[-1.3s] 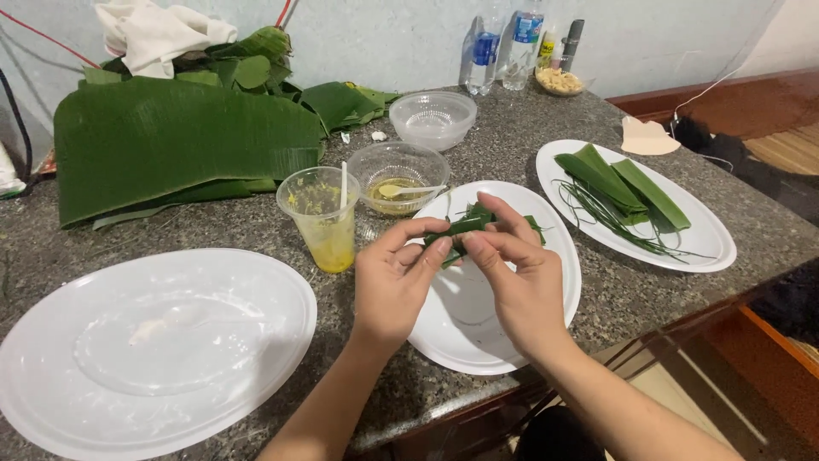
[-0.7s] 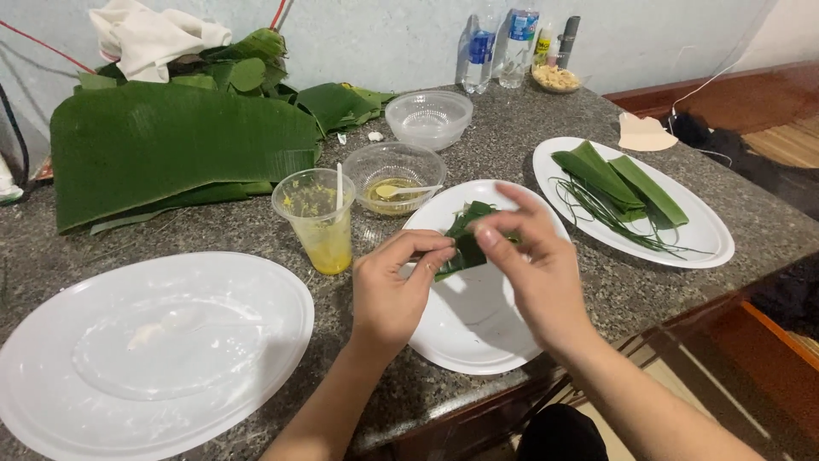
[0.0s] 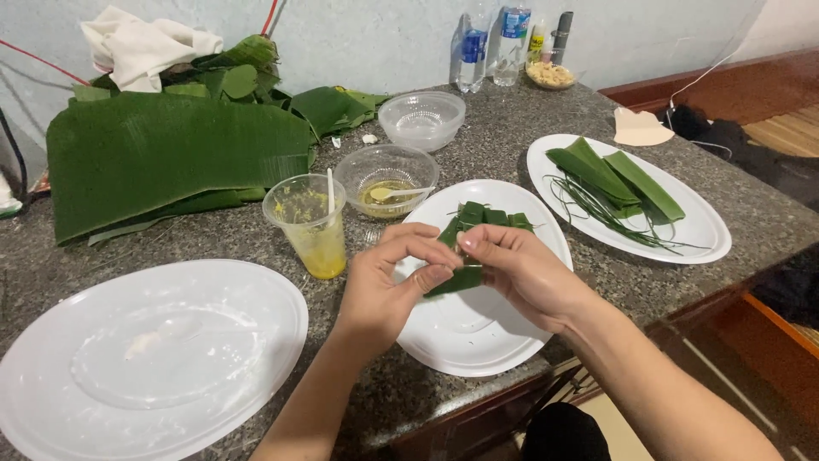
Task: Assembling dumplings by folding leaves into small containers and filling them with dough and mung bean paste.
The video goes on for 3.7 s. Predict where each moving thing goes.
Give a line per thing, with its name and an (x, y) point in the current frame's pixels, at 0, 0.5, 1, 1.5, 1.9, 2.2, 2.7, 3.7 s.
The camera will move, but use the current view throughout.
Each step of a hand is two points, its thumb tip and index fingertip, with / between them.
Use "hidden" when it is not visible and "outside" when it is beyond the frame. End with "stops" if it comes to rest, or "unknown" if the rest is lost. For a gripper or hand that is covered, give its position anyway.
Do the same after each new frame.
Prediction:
folded banana leaf dumpling: (454, 279) (453, 305) (454, 337) (456, 295) (449, 325) (450, 317) (445, 315) (457, 330)
thin leaf tying strip: (461, 257) (454, 275) (453, 306) (458, 287) (456, 304) (461, 294) (458, 285) (467, 313)
left hand: (454, 264)/(452, 267) (454, 275)/(436, 218) (461, 314)/(447, 219) (449, 293)/(428, 199) (460, 319)/(446, 212) (458, 309)/(444, 201) (466, 301)/(442, 196) (463, 299)/(472, 252)
right hand: (462, 236)/(456, 253) (460, 271)/(459, 270) (467, 308)/(463, 318) (478, 287)/(475, 285) (471, 305)/(467, 305) (469, 292)/(470, 234) (468, 289)/(459, 283) (470, 319)/(482, 332)

